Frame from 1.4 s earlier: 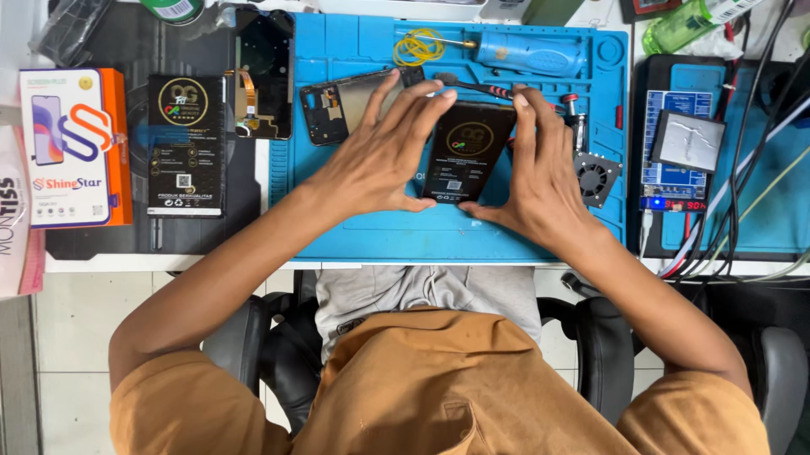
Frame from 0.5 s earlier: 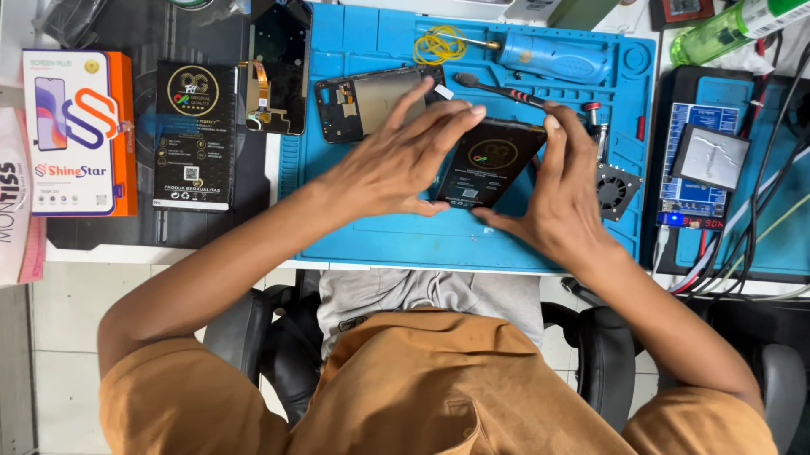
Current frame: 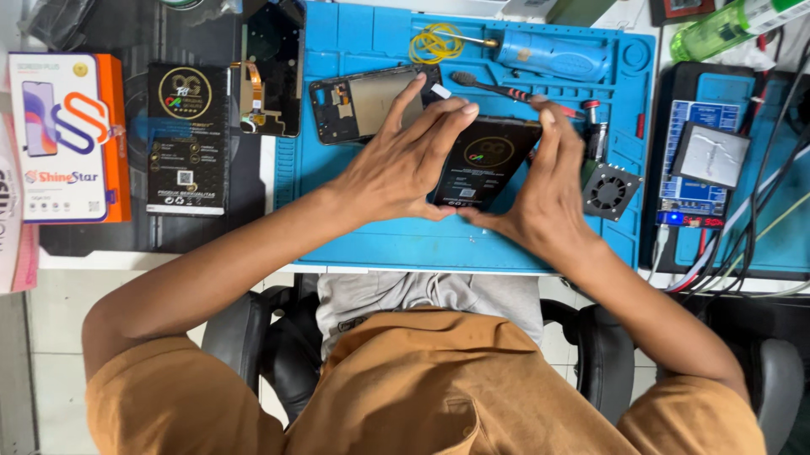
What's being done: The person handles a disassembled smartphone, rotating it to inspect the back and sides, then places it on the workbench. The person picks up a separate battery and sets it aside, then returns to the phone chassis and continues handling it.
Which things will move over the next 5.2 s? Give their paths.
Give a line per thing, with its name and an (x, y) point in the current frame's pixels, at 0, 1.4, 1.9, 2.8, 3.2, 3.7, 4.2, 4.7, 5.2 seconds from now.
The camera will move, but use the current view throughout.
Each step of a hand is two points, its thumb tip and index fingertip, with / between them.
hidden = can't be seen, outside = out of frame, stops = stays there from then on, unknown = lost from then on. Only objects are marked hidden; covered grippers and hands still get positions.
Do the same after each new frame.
left hand: (452, 218)/(468, 108) (449, 212)/(463, 108) (449, 163)/(456, 130) (476, 139)/(448, 131) (484, 142)/(456, 134) (485, 147)/(454, 136) (479, 148)/(461, 137) (446, 184)/(468, 110) (445, 220)/(471, 102)
right hand: (469, 209)/(552, 115) (475, 214)/(540, 113) (503, 174)/(533, 124) (516, 135)/(523, 119) (501, 147)/(529, 121) (507, 144)/(528, 128) (523, 146)/(533, 131) (496, 169)/(527, 109) (482, 203)/(533, 108)

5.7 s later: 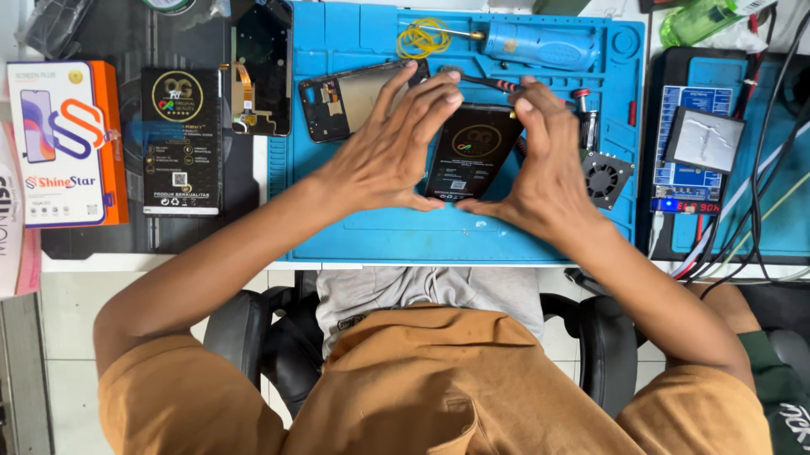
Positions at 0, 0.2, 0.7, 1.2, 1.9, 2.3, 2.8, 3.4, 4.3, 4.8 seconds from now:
disassembled smartphone with black and gold screen film: (471, 152) (470, 148) (473, 149) (472, 151) (470, 138) (473, 149) (482, 140) (480, 154) (446, 202) (460, 212)
left hand: (443, 215)/(459, 96) (442, 211)/(454, 93) (434, 190)/(460, 97) (458, 121)/(455, 101) (428, 194)/(454, 78) (442, 167)/(456, 100) (460, 186)/(412, 69) (496, 233)/(451, 118) (394, 239)/(520, 151) (420, 217)/(541, 145)
right hand: (462, 202)/(520, 102) (463, 201)/(521, 102) (481, 188)/(521, 104) (519, 120)/(532, 112) (483, 169)/(521, 84) (438, 210)/(546, 107) (451, 230)/(541, 122) (496, 270)/(545, 127) (443, 302)/(590, 276) (578, 315)/(552, 243)

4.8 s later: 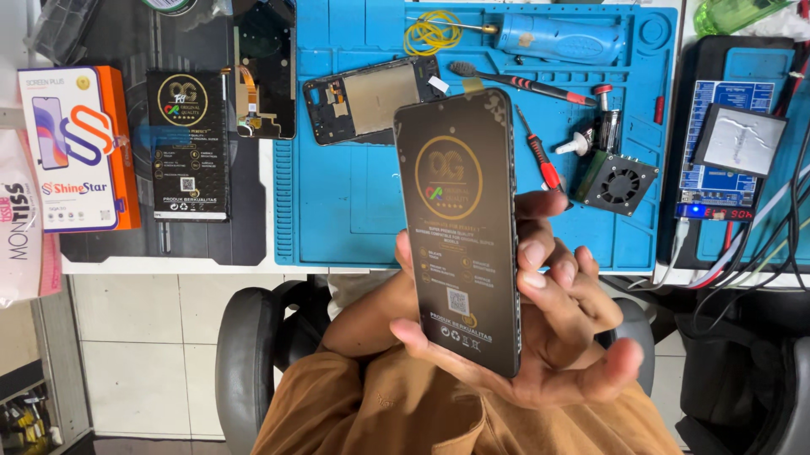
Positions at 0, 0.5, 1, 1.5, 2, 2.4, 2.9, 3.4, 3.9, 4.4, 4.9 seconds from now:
disassembled smartphone with black and gold screen film: (458, 227) (495, 219) (483, 198) (473, 206) (470, 200) (462, 197) (469, 213) (470, 206) (461, 210) (451, 221) (440, 207)
left hand: (410, 240)/(543, 163) (457, 214)/(514, 154) (476, 245)/(494, 155) (524, 271)/(498, 149) (503, 263)/(522, 175) (481, 244)/(511, 192) (456, 239)/(510, 154) (524, 280)/(409, 119) (472, 218)/(415, 136) (401, 154)/(397, 138) (383, 132)/(393, 142)
right hand: (583, 334)/(557, 259) (510, 306)/(560, 320) (535, 274)/(563, 274) (515, 275)/(542, 285) (493, 281)/(520, 296) (478, 288)/(503, 294) (487, 296)/(512, 305) (508, 280)/(535, 282) (504, 278)/(529, 283) (479, 248)/(509, 261) (489, 245)/(511, 239)

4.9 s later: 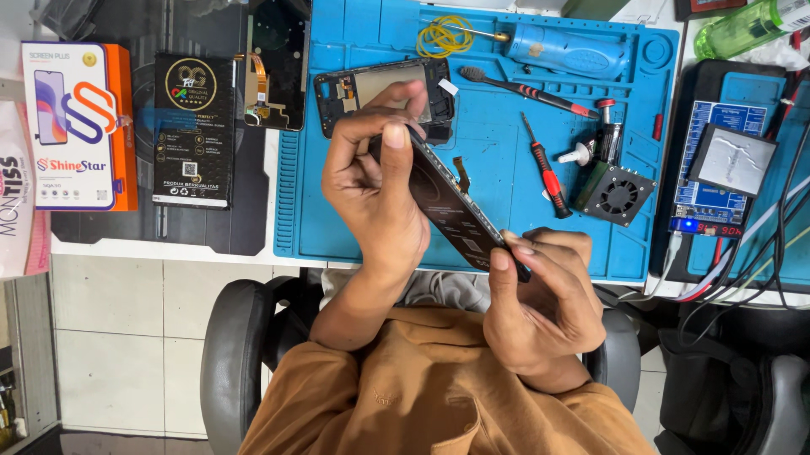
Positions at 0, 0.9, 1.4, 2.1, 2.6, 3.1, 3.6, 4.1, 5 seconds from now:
disassembled smartphone with black and gold screen film: (451, 206) (307, 235) (249, 283) (286, 282) (335, 217) (443, 186) (485, 168) (500, 188) (493, 203)
left hand: (400, 127)/(408, 138) (245, 216)/(222, 183) (278, 305)/(124, 277) (166, 290)/(168, 247) (242, 213)/(239, 194) (396, 211)/(319, 143) (425, 182)/(390, 115) (455, 189)/(396, 105) (502, 238)/(384, 172)
right hand: (495, 247)/(518, 242) (385, 263)/(399, 266) (353, 273)/(364, 274) (377, 278)/(402, 275) (399, 266)/(434, 232) (465, 242)/(548, 194) (499, 245)/(573, 190) (510, 236)/(587, 218) (522, 227)/(605, 198)

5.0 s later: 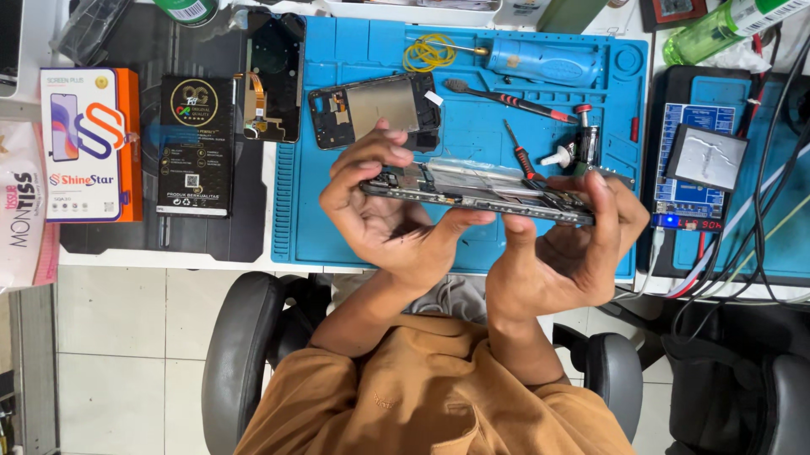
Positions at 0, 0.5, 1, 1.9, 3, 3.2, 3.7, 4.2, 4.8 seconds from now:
disassembled smartphone with black and gold screen film: (478, 192) (471, 179) (506, 189) (489, 167) (501, 135) (503, 125) (497, 117) (488, 123) (433, 181)
left hand: (489, 225)/(373, 166) (417, 178)/(378, 153) (506, 223)/(421, 173) (394, 129)/(415, 123) (496, 185)/(388, 72) (519, 210)/(403, 78) (529, 224)/(400, 67) (492, 228)/(397, 64) (406, 212)/(383, 137)
right hand: (507, 214)/(584, 183) (543, 204)/(573, 170) (505, 213)/(583, 181) (570, 196)/(566, 163) (589, 188)/(555, 160) (588, 189)/(562, 154) (531, 202)/(578, 156) (543, 207)/(554, 169) (510, 199)/(505, 206)

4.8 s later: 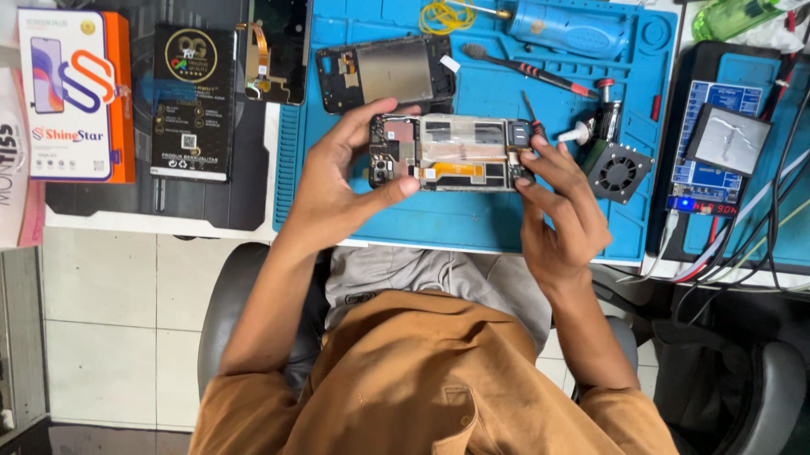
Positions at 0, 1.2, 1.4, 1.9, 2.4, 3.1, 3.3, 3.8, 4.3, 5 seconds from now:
left hand: (419, 185)/(398, 101) (411, 208)/(408, 130) (411, 208)/(406, 129) (415, 202)/(411, 154) (418, 206)/(415, 184) (423, 208)/(416, 188) (423, 206)/(414, 190) (418, 206)/(414, 191) (421, 203)/(419, 182) (418, 206)/(420, 188)
right hand: (530, 176)/(525, 184) (498, 207)/(489, 164) (473, 195)/(473, 162) (459, 203)/(440, 177) (462, 203)/(441, 179) (462, 202)/(443, 179) (462, 203)/(443, 181) (460, 202)/(442, 181) (489, 171)/(477, 152) (489, 170)/(493, 152)

